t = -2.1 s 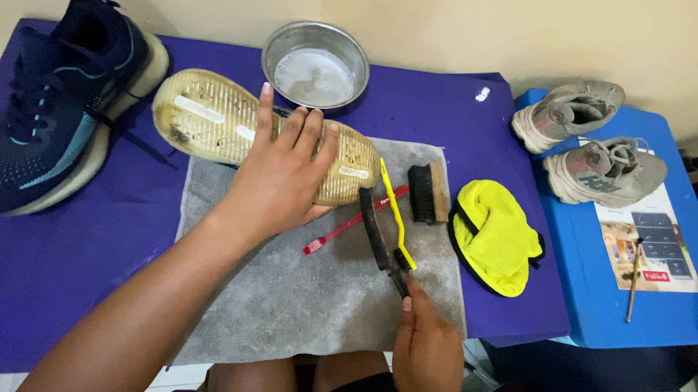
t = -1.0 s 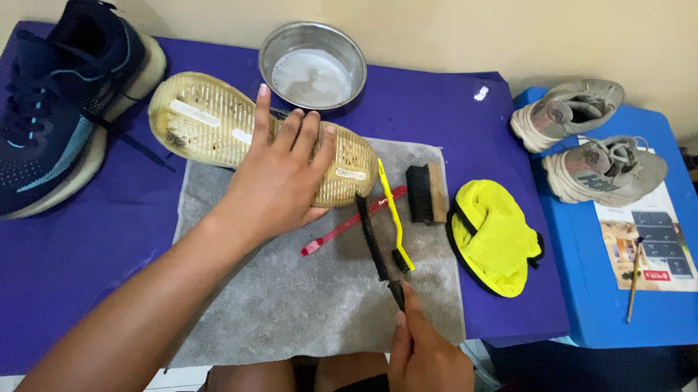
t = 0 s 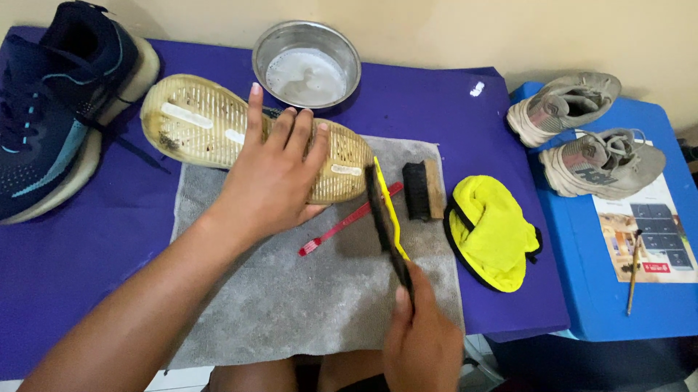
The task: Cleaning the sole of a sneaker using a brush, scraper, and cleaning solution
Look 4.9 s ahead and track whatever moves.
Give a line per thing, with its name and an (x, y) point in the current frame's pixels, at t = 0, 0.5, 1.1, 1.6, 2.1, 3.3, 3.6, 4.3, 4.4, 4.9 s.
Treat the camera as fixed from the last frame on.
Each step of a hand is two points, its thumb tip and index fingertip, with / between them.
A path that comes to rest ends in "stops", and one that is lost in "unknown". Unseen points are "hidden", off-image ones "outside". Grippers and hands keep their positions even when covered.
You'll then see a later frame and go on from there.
long black crevice brush: (395, 250) (365, 174) (363, 194) (363, 189) (362, 188) (362, 195) (361, 198) (363, 192) (361, 183) (361, 195)
right hand: (401, 295)/(410, 264) (357, 210)/(370, 200) (362, 210)/(369, 212) (358, 203)/(370, 210) (355, 203)/(370, 209) (355, 210)/(368, 214) (354, 213)/(368, 216) (355, 202)/(368, 212) (355, 194)/(365, 205) (354, 211)/(370, 213)

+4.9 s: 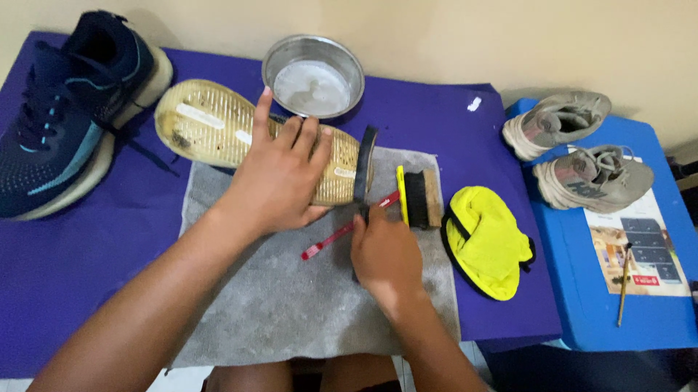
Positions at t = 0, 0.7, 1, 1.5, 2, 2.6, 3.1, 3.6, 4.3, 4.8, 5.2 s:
navy sneaker with dirty tan ribbed sole: (263, 145) (264, 147) (266, 146) (265, 145) (265, 146) (265, 144) (265, 145) (267, 158) (318, 163) stops
long black crevice brush: (362, 204) (375, 163) (380, 159) (394, 154) (362, 182) (383, 172) (387, 164) (376, 165) (449, 147) (479, 142) (466, 137)
left hand: (329, 208)/(328, 129) (329, 210)/(328, 130) (331, 210)/(329, 131) (330, 209)/(326, 130) (331, 209)/(325, 132) (330, 207)/(326, 130) (330, 210)/(325, 130) (262, 208)/(284, 121) (331, 203)/(306, 132) (291, 206)/(303, 123) (274, 208)/(283, 109)
right hand: (355, 219)/(370, 221) (378, 181)/(391, 187) (382, 177)/(391, 179) (387, 173)/(403, 189) (358, 198)/(379, 207) (376, 184)/(395, 194) (381, 178)/(398, 191) (373, 177)/(385, 181) (447, 154)/(450, 155) (467, 156)/(478, 156) (461, 151)/(461, 150)

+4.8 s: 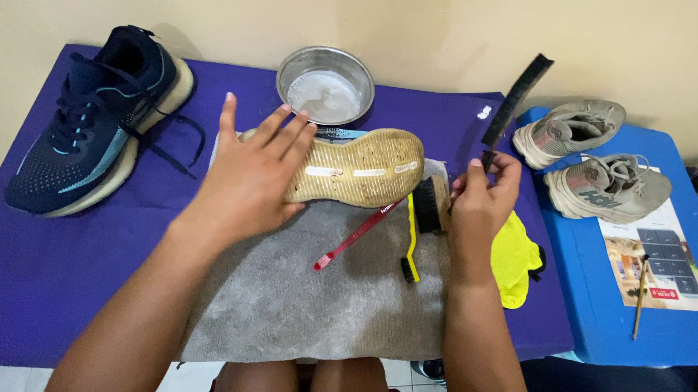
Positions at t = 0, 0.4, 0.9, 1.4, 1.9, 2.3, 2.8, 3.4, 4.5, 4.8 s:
long black crevice brush: (487, 147) (473, 142) (311, 178) (303, 184) (378, 111) (494, 152) (452, 176) stops
small yellow brush with black bristles: (412, 233) (412, 233) (412, 233) (412, 233) (412, 233) (412, 233) (410, 234) (364, 93) (352, 169) (349, 173)
left hand: (301, 209)/(313, 128) (285, 210)/(294, 116) (290, 204)/(272, 113) (290, 202)/(273, 117) (288, 210)/(271, 124) stops
right hand: (476, 161)/(487, 162) (469, 157)/(469, 155) (321, 186)/(330, 190) (317, 196)/(326, 198) (396, 121)/(391, 104) (507, 163)/(509, 171) (409, 247)/(407, 244) (384, 107)/(369, 98) (333, 176)/(346, 169) (327, 180)/(342, 172)

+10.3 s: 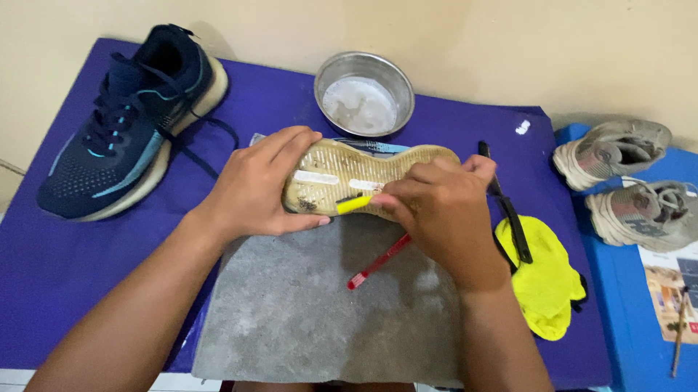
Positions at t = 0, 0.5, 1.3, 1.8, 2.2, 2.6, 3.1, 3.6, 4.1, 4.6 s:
right hand: (373, 200)/(386, 198) (370, 197)/(389, 200) (363, 190)/(383, 194) (359, 195)/(382, 196) (370, 194)/(389, 197) (368, 208)/(378, 202) (368, 206)/(382, 205) (369, 211)/(381, 207) (369, 209)/(383, 209) (371, 198)/(381, 196)

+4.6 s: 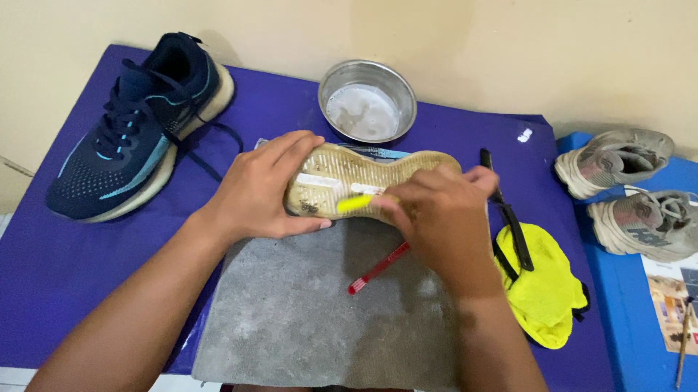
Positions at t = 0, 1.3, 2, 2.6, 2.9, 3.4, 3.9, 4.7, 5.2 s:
small yellow brush with black bristles: (394, 197) (388, 279) stops
neon yellow cloth with black trim: (540, 284) (537, 292) (343, 200) (380, 212) (377, 208) (377, 206) (374, 206) (382, 207) (381, 206)
right hand: (372, 202)/(383, 201) (554, 268)/(563, 259) (350, 224)/(321, 189) (407, 204)/(388, 164) (371, 227)/(357, 216) (376, 211)/(366, 189) (352, 223)/(336, 193) (371, 226)/(359, 233) (368, 208)/(350, 182)

